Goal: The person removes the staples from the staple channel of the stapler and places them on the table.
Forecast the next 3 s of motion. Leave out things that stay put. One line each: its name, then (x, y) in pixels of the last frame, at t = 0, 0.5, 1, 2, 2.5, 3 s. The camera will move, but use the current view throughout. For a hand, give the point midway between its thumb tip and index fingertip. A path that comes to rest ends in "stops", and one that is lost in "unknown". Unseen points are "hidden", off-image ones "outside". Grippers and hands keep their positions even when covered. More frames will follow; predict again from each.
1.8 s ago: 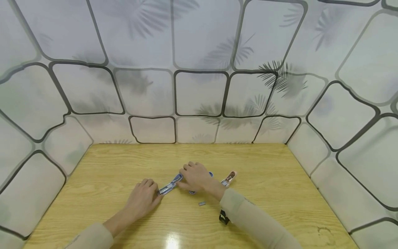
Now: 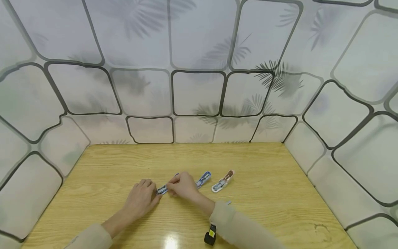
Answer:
small silver strip of staples: hidden hidden (161, 191) (164, 191) (165, 205) (164, 211)
right hand: (167, 186) (164, 188) (163, 189) (166, 189) (168, 204) (167, 209)

